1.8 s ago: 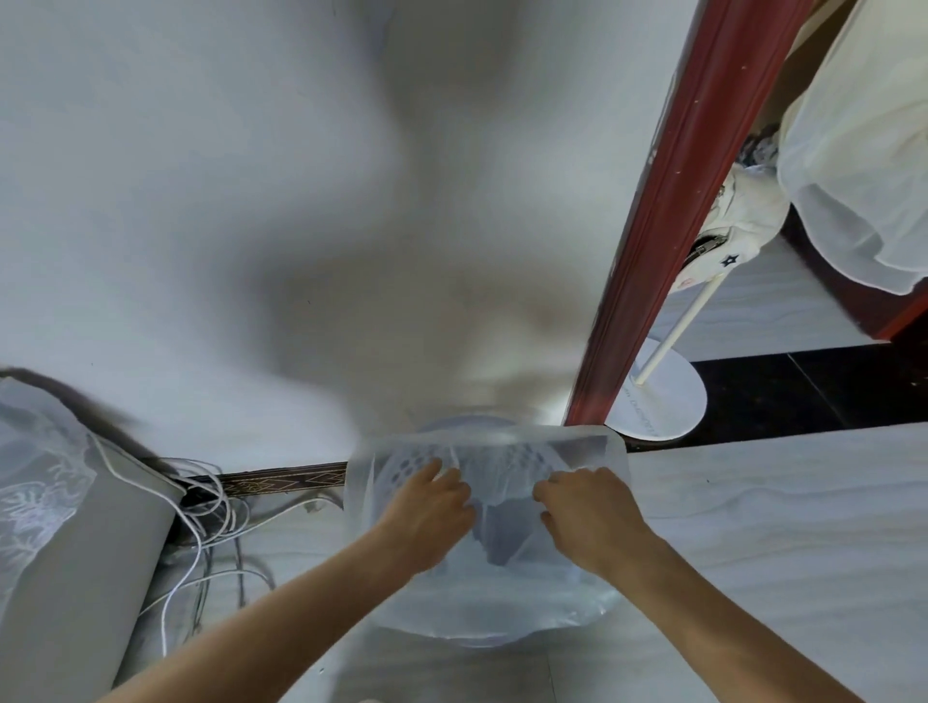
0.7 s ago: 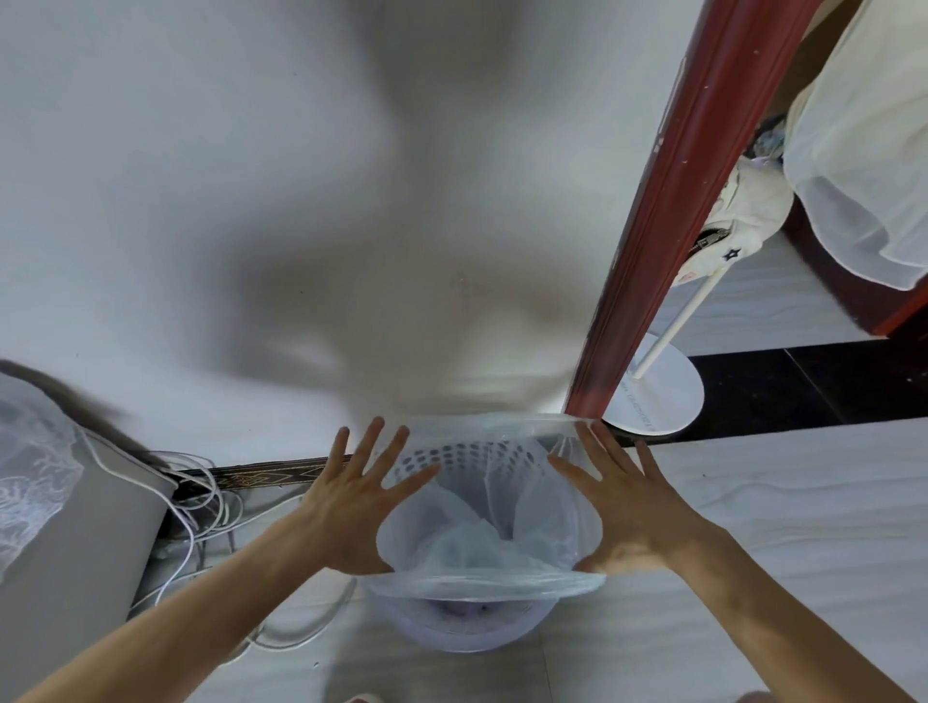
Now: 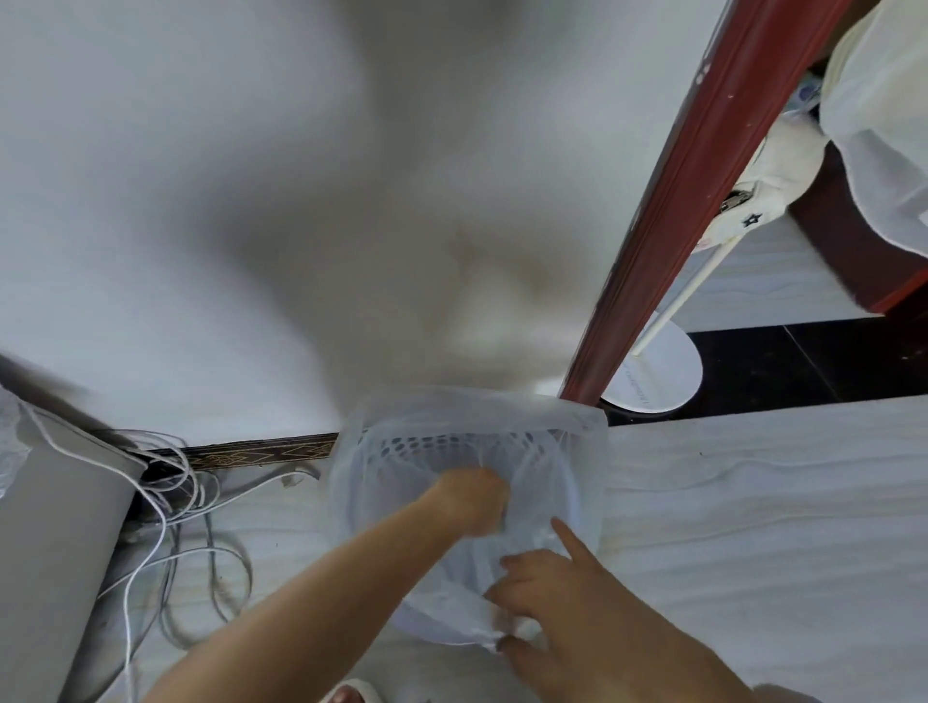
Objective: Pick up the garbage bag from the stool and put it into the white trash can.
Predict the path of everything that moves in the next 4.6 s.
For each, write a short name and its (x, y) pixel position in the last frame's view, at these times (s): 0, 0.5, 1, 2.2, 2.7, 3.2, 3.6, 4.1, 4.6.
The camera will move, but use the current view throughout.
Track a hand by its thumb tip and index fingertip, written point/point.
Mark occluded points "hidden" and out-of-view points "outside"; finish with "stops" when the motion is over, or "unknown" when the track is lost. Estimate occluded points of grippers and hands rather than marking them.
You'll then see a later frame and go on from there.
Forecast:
translucent garbage bag: (471, 522) (460, 529) (464, 508) (477, 542) (479, 523) (470, 550) (469, 564) (485, 592) (490, 612)
white perforated trash can: (467, 529) (467, 529) (467, 529) (467, 529) (467, 529) (469, 544) (469, 553) (488, 591) (492, 614)
left hand: (492, 509)/(489, 508) (450, 580)/(477, 498) (474, 533)/(473, 526) (411, 677)/(410, 668) (388, 565)/(384, 524) (367, 545)/(361, 453) (408, 468)/(398, 421) (418, 467)/(419, 469) (388, 473)/(394, 472)
right hand: (502, 645)/(498, 632) (530, 561)/(534, 440) (564, 538)/(562, 429) (594, 641)/(585, 656) (574, 546)/(588, 497) (571, 530)/(572, 463) (533, 490)/(548, 454) (540, 473)/(536, 474) (569, 479)/(568, 472)

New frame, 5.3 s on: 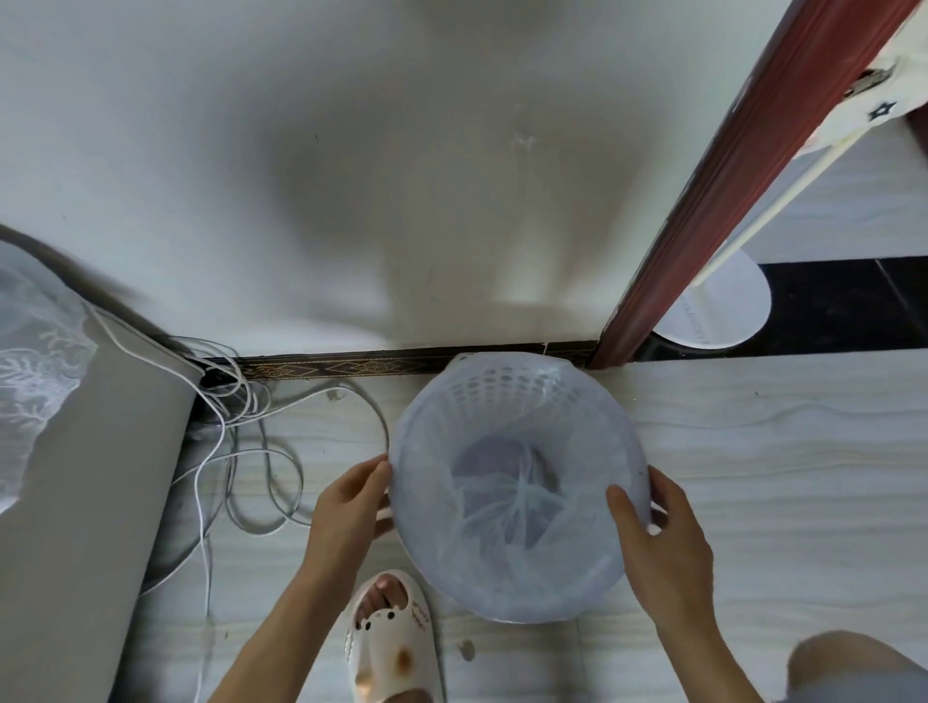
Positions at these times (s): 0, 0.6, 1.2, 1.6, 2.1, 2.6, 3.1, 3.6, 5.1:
translucent garbage bag: (515, 490) (516, 492) (509, 468) (508, 461) (510, 440) (509, 446) (510, 442) (503, 441) (501, 411)
white perforated trash can: (518, 488) (516, 490) (513, 465) (512, 456) (514, 435) (512, 442) (512, 439) (509, 434) (501, 409)
left hand: (386, 466)/(402, 459) (441, 395)/(447, 392) (410, 419)/(410, 408) (419, 403)/(418, 390) (393, 374)/(386, 368) (396, 365)/(389, 368) (416, 371)/(425, 388) (513, 507)/(538, 480) (393, 394)/(403, 368)
right hand: (616, 488)/(641, 466) (636, 479)/(643, 461) (622, 458)/(630, 437) (607, 483)/(629, 456) (618, 445)/(641, 422) (620, 434)/(637, 409) (608, 428)/(609, 416) (590, 456)/(639, 410) (617, 414)/(621, 388)

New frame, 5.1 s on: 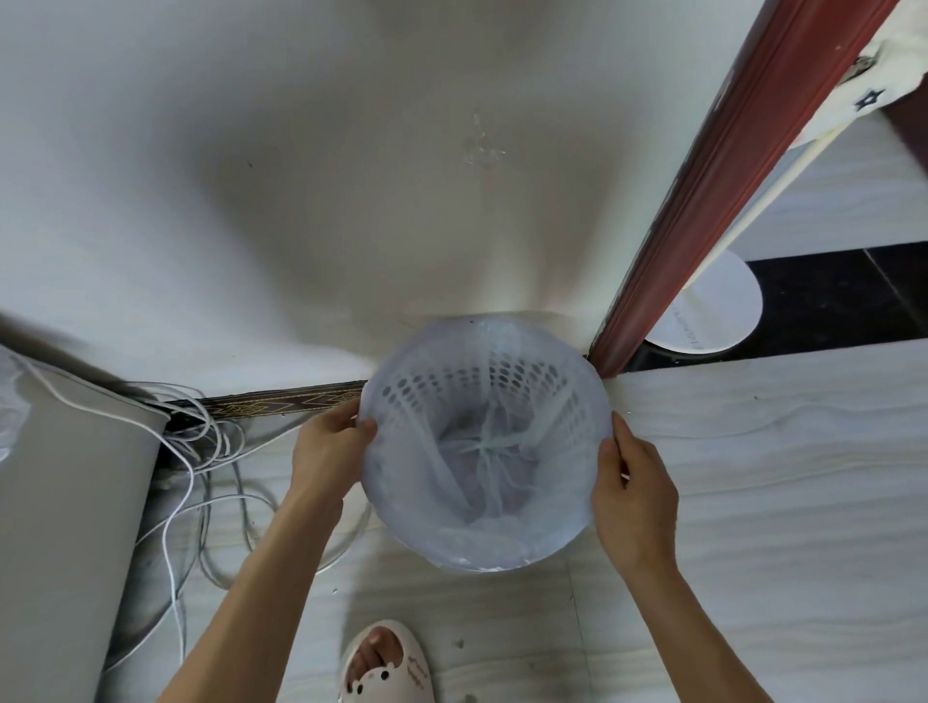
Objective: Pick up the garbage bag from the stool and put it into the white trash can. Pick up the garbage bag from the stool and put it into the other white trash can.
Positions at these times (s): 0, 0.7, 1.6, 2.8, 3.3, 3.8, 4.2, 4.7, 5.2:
translucent garbage bag: (486, 446) (490, 408) (490, 408) hidden hidden hidden hidden hidden hidden
white perforated trash can: (486, 445) (483, 422) (483, 422) hidden hidden hidden hidden hidden hidden
left hand: (367, 435)/(377, 405) (370, 425)/(371, 378) unknown
right hand: (611, 442)/(614, 411) (650, 436)/(640, 407) unknown

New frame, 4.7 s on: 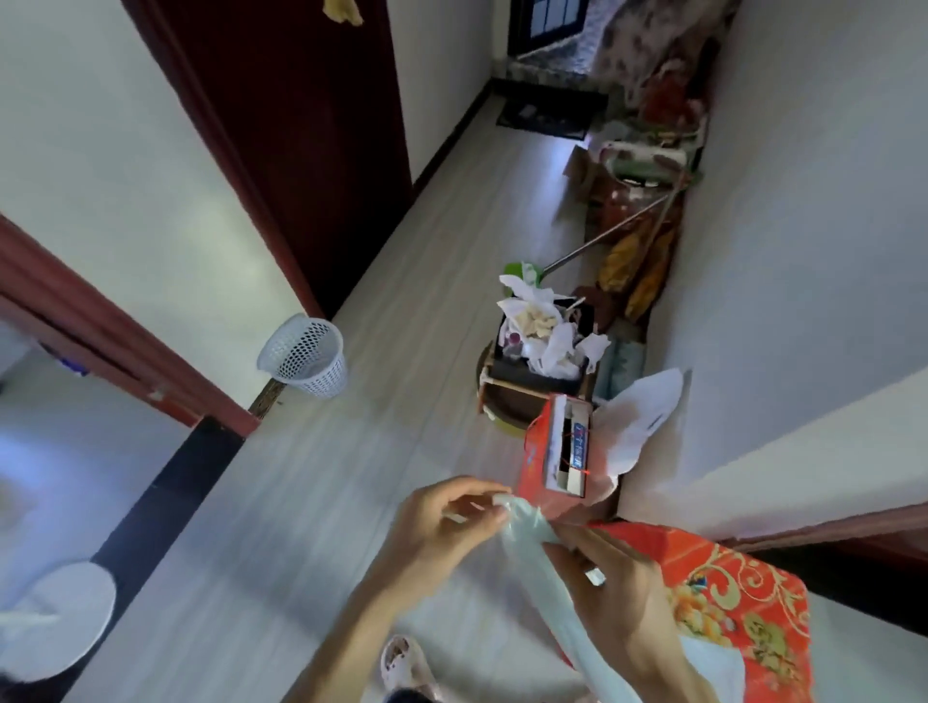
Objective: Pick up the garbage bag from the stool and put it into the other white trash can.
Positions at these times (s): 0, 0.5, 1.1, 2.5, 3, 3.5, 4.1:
pale green translucent garbage bag: (558, 602) (438, 444) (351, 314) (349, 332) (349, 346) (349, 346) (346, 338)
white perforated trash can: (307, 357) (307, 357) (307, 357) (307, 357) (310, 364) (339, 360) (329, 347)
left hand: (504, 509)/(512, 496) (180, 402)/(194, 388) (206, 276)/(212, 269) (289, 309)/(290, 309) (282, 348)/(281, 349) (308, 349)/(304, 343) (333, 323)/(322, 326)
right hand: (555, 554)/(549, 534) (384, 367)/(377, 356) (313, 251)/(311, 244) (367, 335)/(367, 334) (369, 334)/(372, 333) (343, 334)/(338, 326) (352, 319)/(349, 315)

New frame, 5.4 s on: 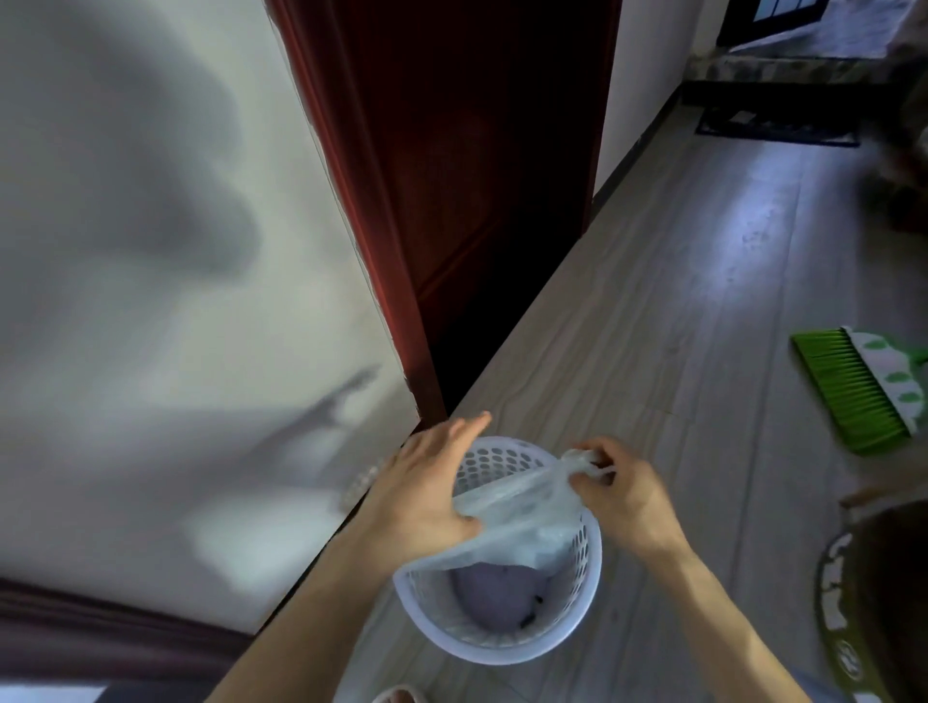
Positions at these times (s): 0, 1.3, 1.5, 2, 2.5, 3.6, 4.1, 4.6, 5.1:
pale green translucent garbage bag: (510, 522) (496, 507) (498, 505) (509, 591) (521, 543) (501, 558) (492, 556) (491, 565) (489, 553)
left hand: (481, 518)/(491, 410) (471, 479)/(465, 472) (410, 449)/(408, 463) (498, 525)/(501, 528) (442, 569)/(446, 456) (436, 563)/(447, 527) (511, 585)/(537, 551) (508, 603)/(532, 557) (472, 564)/(495, 555)
right hand: (576, 478)/(569, 457) (499, 576)/(489, 500) (545, 554)/(595, 571) (560, 564)/(558, 544) (609, 610)/(585, 481) (559, 625)/(542, 478) (563, 596)/(574, 484) (552, 618)/(581, 480) (567, 612)/(557, 493)

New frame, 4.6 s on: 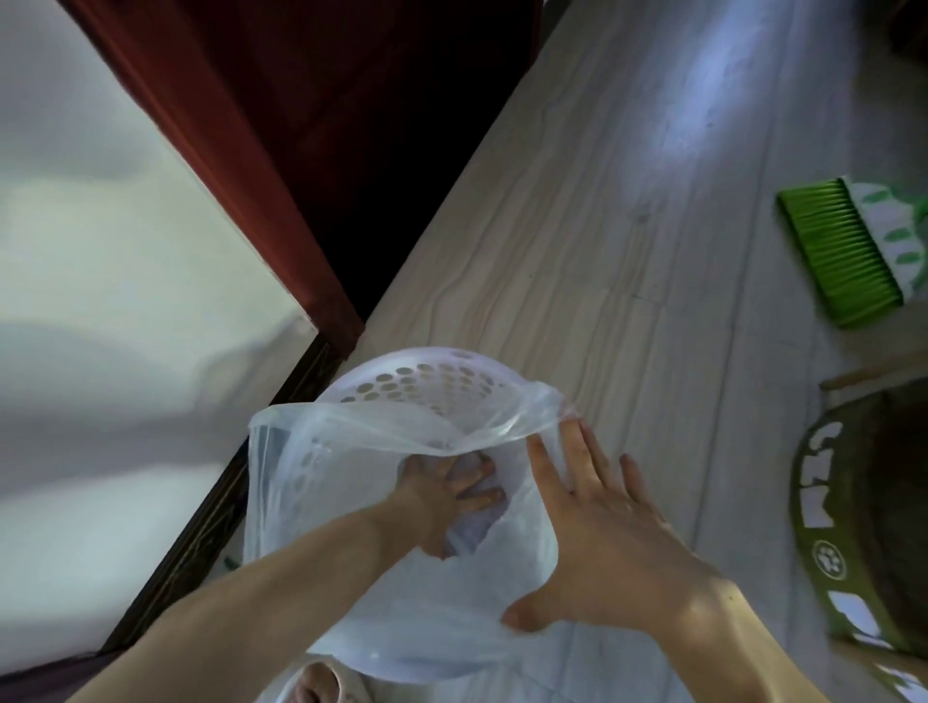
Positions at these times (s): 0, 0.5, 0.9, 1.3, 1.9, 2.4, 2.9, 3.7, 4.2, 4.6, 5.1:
pale green translucent garbage bag: (420, 522) (409, 530) (390, 548) (399, 603) (405, 526) (413, 586) (424, 587) (413, 623) (417, 613) (415, 605) (410, 638)
white perforated trash can: (428, 515) (428, 515) (428, 515) (428, 515) (428, 515) (415, 579) (426, 585) (416, 620) (419, 607) (417, 599) (412, 632)
left hand: (450, 546)/(478, 485) (382, 552)/(418, 531) (341, 702)/outside outside (277, 519)/(245, 448) (288, 503)/(273, 464) (317, 447)/(323, 478) (221, 549)/(284, 559) (229, 541)/(290, 547) (255, 523)/(263, 569) (285, 501)/(304, 524)
right hand: (505, 619)/(544, 412) (526, 601)/(507, 428) outside/(480, 640) outside (501, 500)/(512, 427) (501, 474)/(523, 435) (485, 417)/(491, 442) (529, 535)/(537, 522) (521, 590)/(555, 518) (540, 592)/(546, 518) (556, 591)/(536, 581)

